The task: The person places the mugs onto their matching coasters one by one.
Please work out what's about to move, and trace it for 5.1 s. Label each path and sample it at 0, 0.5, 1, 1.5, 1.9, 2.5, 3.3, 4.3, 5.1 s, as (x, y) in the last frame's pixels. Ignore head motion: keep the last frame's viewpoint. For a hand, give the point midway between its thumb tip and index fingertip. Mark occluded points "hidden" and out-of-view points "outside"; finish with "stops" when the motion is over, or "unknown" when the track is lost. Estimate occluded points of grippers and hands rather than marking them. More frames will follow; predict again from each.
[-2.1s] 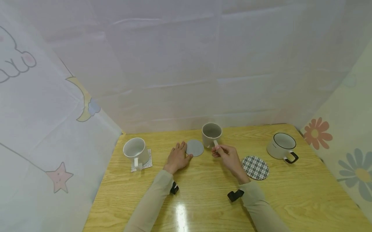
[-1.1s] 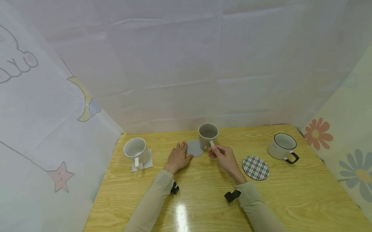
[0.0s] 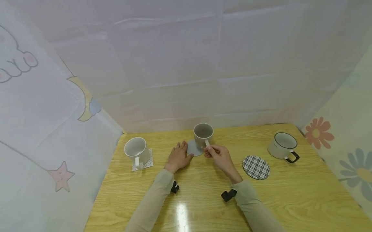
small gray mug: (203, 136) (200, 137) (199, 138) (197, 138) stops
right hand: (209, 149) (207, 150) (205, 151) (203, 151) stops

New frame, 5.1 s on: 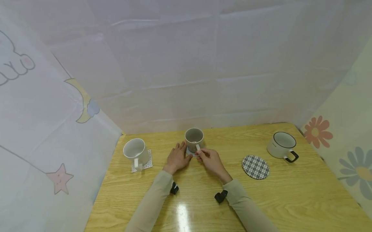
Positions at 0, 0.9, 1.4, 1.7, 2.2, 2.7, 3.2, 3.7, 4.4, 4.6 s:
left hand: (192, 149) (189, 149) (188, 149) (188, 148) (188, 147) (190, 147) (193, 145) (198, 145) (205, 146) (208, 146)
right hand: (201, 153) (203, 153) (206, 151) (211, 149) (220, 147) (225, 146) (232, 146) (239, 146) (250, 145) (253, 145)

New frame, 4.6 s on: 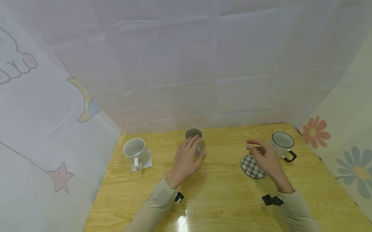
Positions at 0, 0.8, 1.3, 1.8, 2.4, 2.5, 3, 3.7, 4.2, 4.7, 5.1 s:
left hand: (207, 145) (215, 147) (218, 148) (225, 149) (231, 152) (232, 153) (237, 155) (244, 156) (246, 158) (248, 162) (248, 163)
right hand: (252, 144) (265, 142) (272, 143) (282, 143) (291, 143) (292, 143) (297, 145) (300, 147) (302, 149) (300, 154) (298, 155)

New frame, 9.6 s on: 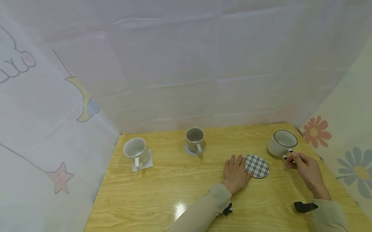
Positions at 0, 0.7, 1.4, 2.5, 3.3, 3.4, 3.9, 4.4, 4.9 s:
white mug with black rim and handle: (282, 144) (283, 145) (281, 147) (280, 149) (280, 150) (280, 150) (277, 150) (275, 150) (274, 151)
right hand: (295, 157) (295, 159) (294, 162) (293, 164) (292, 166) (292, 166) (291, 165) (289, 165) (287, 165)

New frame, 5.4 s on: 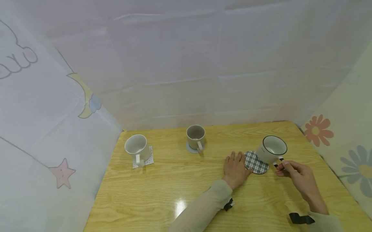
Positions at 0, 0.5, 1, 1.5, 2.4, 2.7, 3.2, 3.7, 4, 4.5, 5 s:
white mug with black rim and handle: (271, 150) (270, 152) (269, 152) (267, 152) (265, 154) (264, 154) stops
right hand: (285, 164) (284, 166) (283, 166) (281, 167) (277, 168) (277, 168) stops

